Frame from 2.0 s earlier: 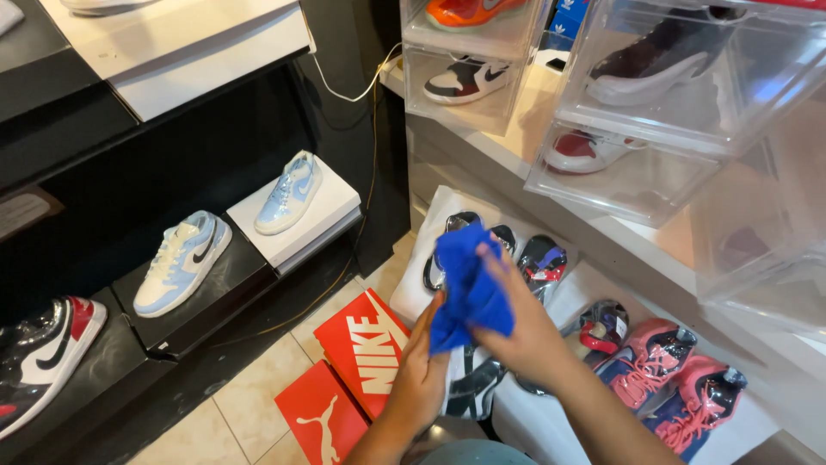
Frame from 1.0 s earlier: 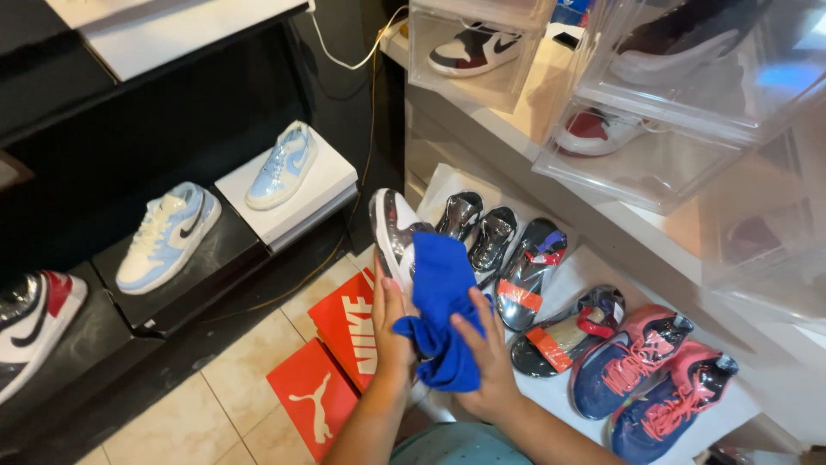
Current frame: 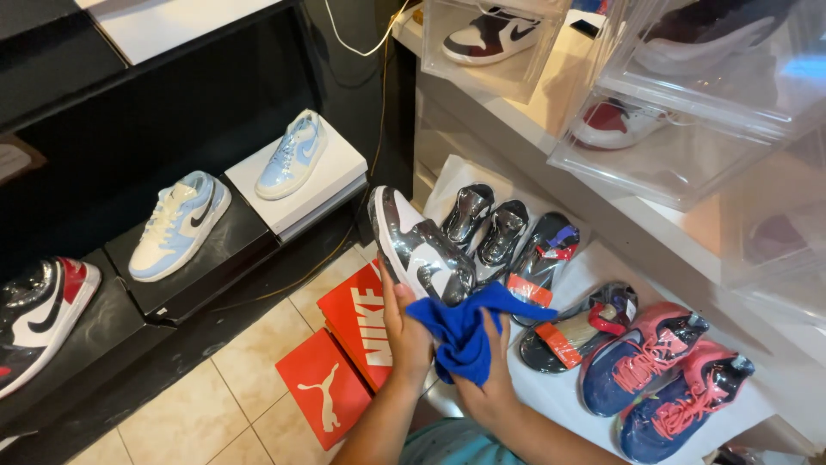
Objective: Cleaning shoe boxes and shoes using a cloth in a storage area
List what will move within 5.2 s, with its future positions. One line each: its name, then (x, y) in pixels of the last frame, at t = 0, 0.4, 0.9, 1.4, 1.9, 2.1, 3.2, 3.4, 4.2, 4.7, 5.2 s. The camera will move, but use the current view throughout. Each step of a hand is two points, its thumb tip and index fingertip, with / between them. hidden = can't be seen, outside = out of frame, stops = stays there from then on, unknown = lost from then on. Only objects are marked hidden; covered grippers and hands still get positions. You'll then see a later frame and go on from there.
blue cloth: (465, 329) (452, 273) (529, 266) (529, 334) (498, 311) (570, 236) (533, 287) (504, 324) (538, 308) (478, 380) (558, 278)
black and white Nike sneaker: (421, 256) (446, 347) (477, 320) (492, 309) (475, 278) (485, 301) (471, 307) (466, 282) (485, 292) (477, 287) (528, 323)
left hand: (401, 283)/(384, 250) (435, 314)/(434, 282) (433, 311)/(447, 285) (464, 286)/(474, 260) (438, 342)/(433, 266) (426, 350)/(438, 275) (424, 365)/(434, 276) (436, 356)/(443, 272) (425, 334)/(439, 272) (462, 374)/(448, 281) (425, 309)/(439, 293)
right hand: (446, 361)/(475, 307) (445, 323)/(437, 260) (521, 289)/(491, 290) (550, 292)/(506, 281) (494, 340)/(497, 304) (556, 271)/(535, 254) (504, 349)/(525, 284) (482, 354)/(484, 316) (523, 316)/(496, 289) (512, 325)/(456, 320) (511, 441)/(453, 403)

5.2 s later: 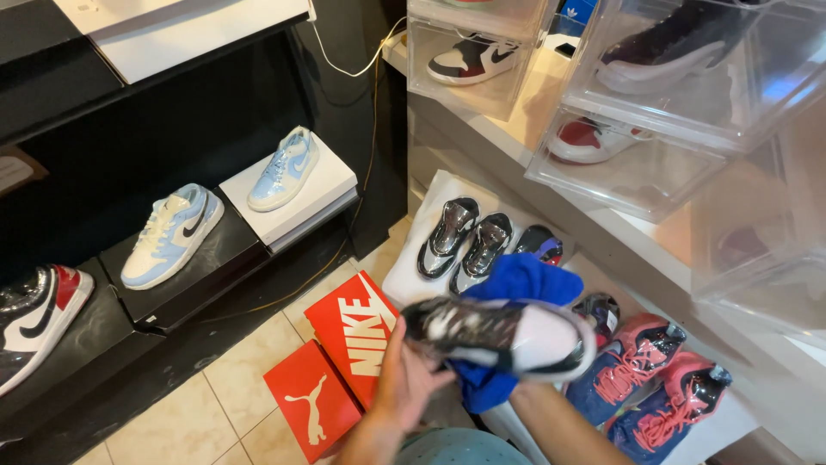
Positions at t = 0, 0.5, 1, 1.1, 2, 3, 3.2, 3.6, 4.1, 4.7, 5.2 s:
blue cloth: (519, 291) (421, 307) (477, 401) (472, 397) (411, 392) (416, 396) (422, 397) (449, 363) (448, 425) outside outside
black and white Nike sneaker: (497, 336) (434, 396) (399, 366) (397, 348) (370, 335) (378, 336) (376, 334) (376, 333) (376, 333) (376, 333) hidden
left hand: (401, 323)/(417, 307) (374, 317)/(395, 298) (331, 323)/(340, 294) (347, 315)/(345, 288) (358, 293)/(346, 289) (353, 301)/(347, 295) (345, 304)/(329, 294) (369, 364)/(369, 354) outside/(385, 455) outside outside
right hand: (470, 451)/(419, 414) (429, 319)/(411, 287) (485, 371)/(461, 379) (480, 357)/(461, 363) (417, 354)/(417, 377) (428, 355)/(424, 374) (438, 358)/(429, 374) (478, 335)/(456, 334) (444, 388)/(428, 399) outside outside

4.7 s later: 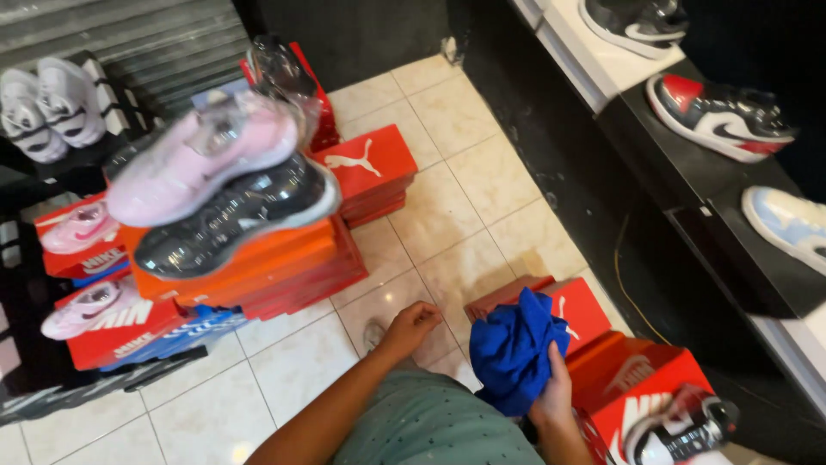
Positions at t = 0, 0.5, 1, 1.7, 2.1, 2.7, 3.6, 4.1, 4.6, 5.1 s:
blue cloth: (516, 351) (468, 242) (432, 157) (379, 145) (358, 156) (362, 144) (345, 144) (370, 150) (370, 148) (406, 144)
left hand: (439, 321)/(441, 316) (399, 277)/(402, 273) (393, 207)/(380, 206) (353, 170)/(338, 169) (342, 185)/(338, 190) (342, 180)/(338, 189) (341, 184)/(342, 192) (336, 179)/(335, 182) (332, 183)/(329, 185) (341, 171)/(336, 189)
right hand: (554, 347)/(531, 334) (491, 225)/(474, 227) (437, 148)/(434, 157) (376, 169)/(368, 154) (350, 172)/(338, 152) (348, 149)/(344, 151) (338, 161)/(327, 147) (356, 172)/(347, 156) (351, 166)/(347, 151) (397, 142)/(409, 127)

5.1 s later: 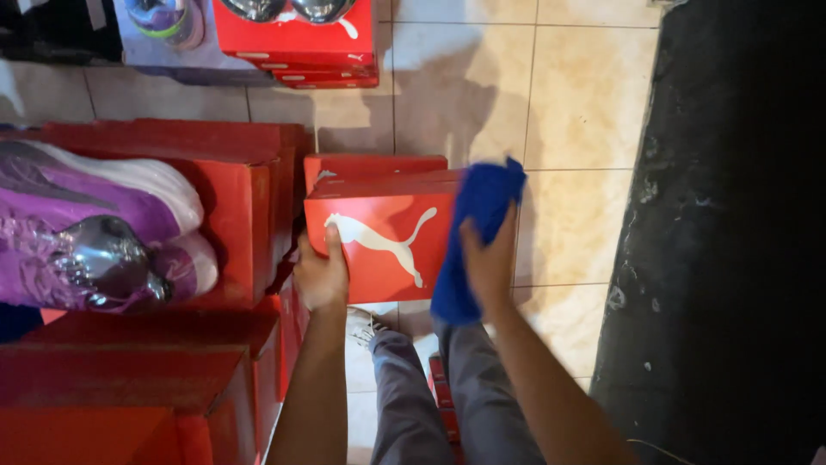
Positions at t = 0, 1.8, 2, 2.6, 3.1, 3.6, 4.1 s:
blue cloth: (475, 239) (397, 305) (393, 314) (366, 322) (431, 294) (364, 275) (308, 175)
red Puma shoe box: (407, 245) (408, 239) (416, 240) (412, 239) (416, 235) (396, 231) (403, 239)
left hand: (332, 228)/(314, 236) (335, 226)/(319, 236) (341, 227)/(321, 238) (338, 224)/(323, 232) (331, 235)/(315, 229) (370, 308)/(350, 296) (302, 197)/(317, 205)
right hand: (460, 228)/(501, 203) (423, 276)/(416, 262) (435, 275)/(414, 268) (380, 311)/(380, 312) (468, 299)/(453, 287) (413, 302)/(399, 284) (429, 258)/(431, 177)

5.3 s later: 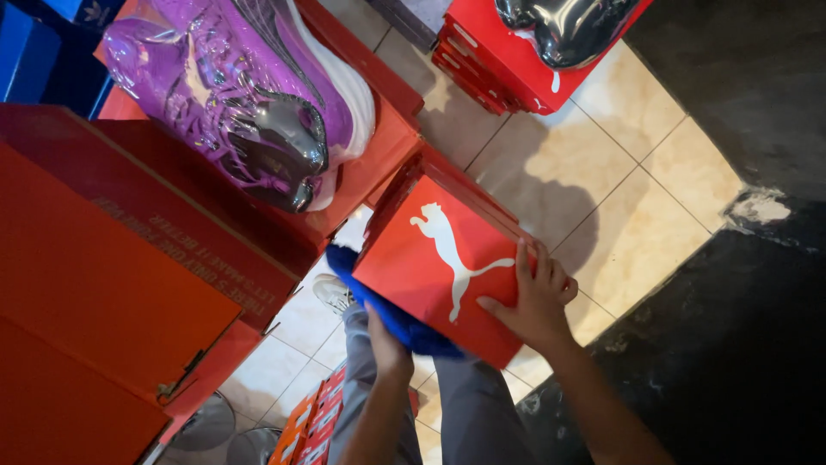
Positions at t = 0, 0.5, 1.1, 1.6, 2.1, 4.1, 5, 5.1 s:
blue cloth: (398, 316) (545, 186) (575, 189) (540, 144) (522, 120) (523, 139) (560, 264) (567, 301)
red Puma shoe box: (449, 267) (481, 246) (475, 233) (480, 221) (473, 222) (477, 228) stops
left hand: (371, 288)/(389, 283) (563, 225)/(546, 183) (578, 220)/(587, 188) (571, 177)/(555, 149) (540, 164)/(530, 140) (470, 160)/(483, 145) (544, 286)/(558, 266) (543, 337)/(562, 323)
right hand: (479, 301)/(522, 239) (631, 315)/(597, 276) (547, 304)/(567, 262) (555, 297)/(568, 257) (556, 297)/(566, 253) (572, 293)/(584, 253) (574, 293)/(594, 253) (572, 310)/(582, 280)

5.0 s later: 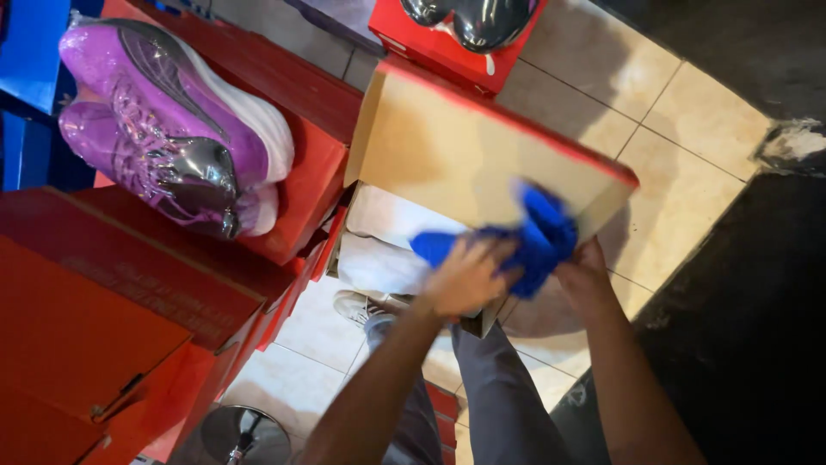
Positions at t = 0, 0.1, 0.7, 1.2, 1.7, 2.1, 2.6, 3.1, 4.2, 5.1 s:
blue cloth: (516, 245) (512, 281) (392, 331) (373, 280) (400, 340) (429, 412) (403, 392) (377, 386) (384, 341) outside
red Puma shoe box: (445, 220) (448, 224) (420, 253) (426, 266) (463, 317) (504, 404) (461, 390) (438, 378) (439, 367) (439, 367)
left hand: (505, 270)/(514, 247) (494, 321)/(509, 304) (365, 319)/(357, 320) (345, 237)/(333, 237) (392, 305)/(368, 289) (435, 381)/(425, 365) (402, 372)/(400, 368) (378, 369)/(375, 364) (389, 325)/(384, 324) (333, 434)/(360, 420)
right hand: (552, 272)/(565, 228) (557, 290)/(564, 257) (479, 287)/(501, 254) (475, 289)/(513, 258) (521, 355)/(552, 331) (554, 452)/(566, 435) (491, 426)/(499, 414) (463, 401)/(476, 391) (416, 369)/(427, 371) outside/(405, 448)

